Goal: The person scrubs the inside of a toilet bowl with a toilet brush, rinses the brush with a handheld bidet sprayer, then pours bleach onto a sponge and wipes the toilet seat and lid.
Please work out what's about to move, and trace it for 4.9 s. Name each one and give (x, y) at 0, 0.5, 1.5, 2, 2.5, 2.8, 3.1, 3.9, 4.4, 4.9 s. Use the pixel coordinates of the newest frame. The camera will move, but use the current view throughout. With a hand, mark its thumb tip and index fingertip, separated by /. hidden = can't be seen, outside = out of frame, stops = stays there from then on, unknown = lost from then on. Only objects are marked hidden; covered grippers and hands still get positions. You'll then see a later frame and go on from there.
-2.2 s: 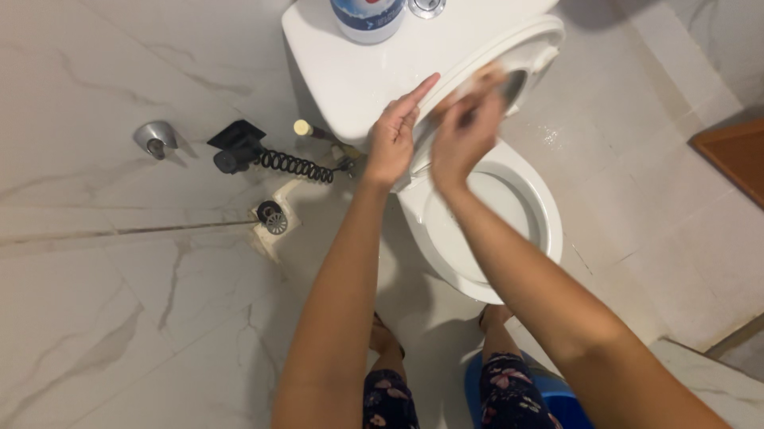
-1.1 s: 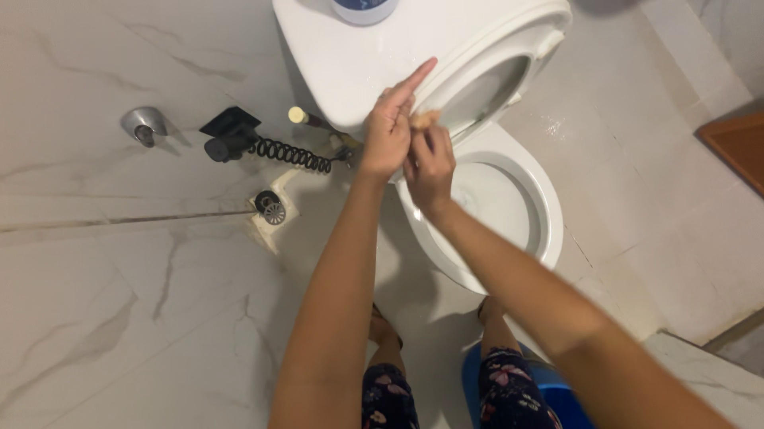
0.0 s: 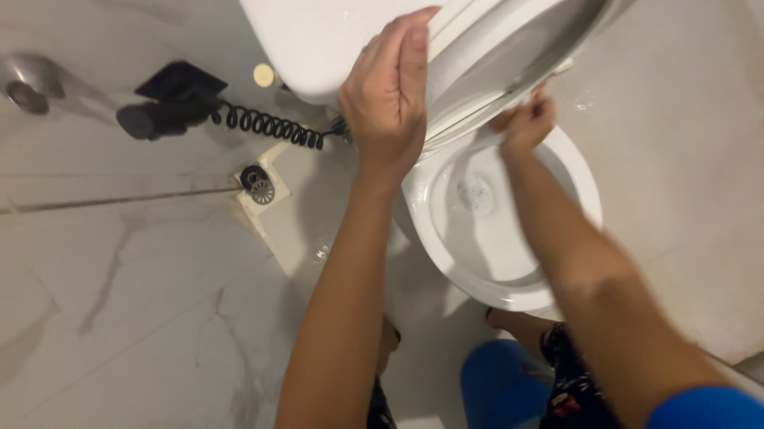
orange sponge: (511, 116) (491, 132) (512, 109) (560, 64) (554, 52) outside outside outside outside outside
left hand: (416, 33)/(428, 22) (415, 54)/(422, 39) (408, 31)/(421, 20) (434, 10)/outside outside outside outside outside outside outside
right hand: (526, 103)/(525, 100) (507, 114)/(502, 120) (538, 89)/(530, 92) (585, 49)/(573, 49) (591, 21)/(583, 22) outside outside outside outside outside

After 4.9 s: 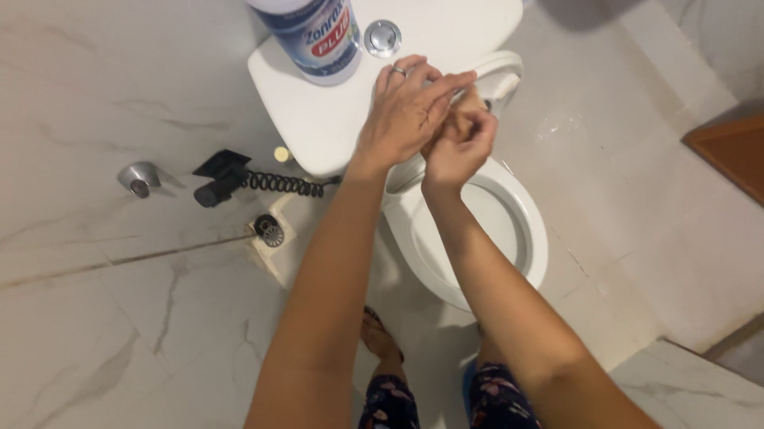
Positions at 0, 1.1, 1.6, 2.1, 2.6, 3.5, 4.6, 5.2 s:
orange sponge: (466, 110) (442, 166) (396, 203) (509, 114) (476, 107) (478, 95) (450, 114) (497, 80)
right hand: (454, 114)/(464, 113) (436, 174)/(436, 161) (391, 197)/(383, 197) (509, 109)/(503, 103) (490, 88)/(485, 92) (478, 81)/(495, 76) (453, 99)/(461, 98) (491, 85)/(497, 78)

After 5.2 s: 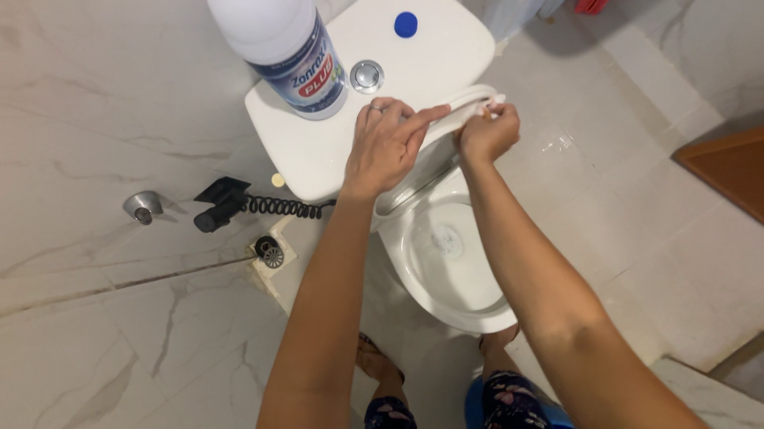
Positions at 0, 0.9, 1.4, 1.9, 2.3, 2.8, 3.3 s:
orange sponge: (487, 113) (471, 129) (495, 100) (542, 178) (493, 322) (414, 281) (460, 323)
white toilet seat: (432, 158) (432, 158) (428, 163) (465, 219) (465, 251) stops
left hand: (422, 129)/(446, 110) (430, 133)/(452, 113) (425, 131)/(436, 124) (484, 226)/(473, 212) (455, 361)/(451, 345) (430, 334)/(416, 320) (429, 325)/(407, 305)
right hand: (482, 117)/(487, 111) (478, 122)/(480, 111) (506, 100)/(503, 80) (558, 186)/(547, 177) (495, 338)/(486, 323) (424, 289)/(408, 284) (480, 339)/(456, 319)

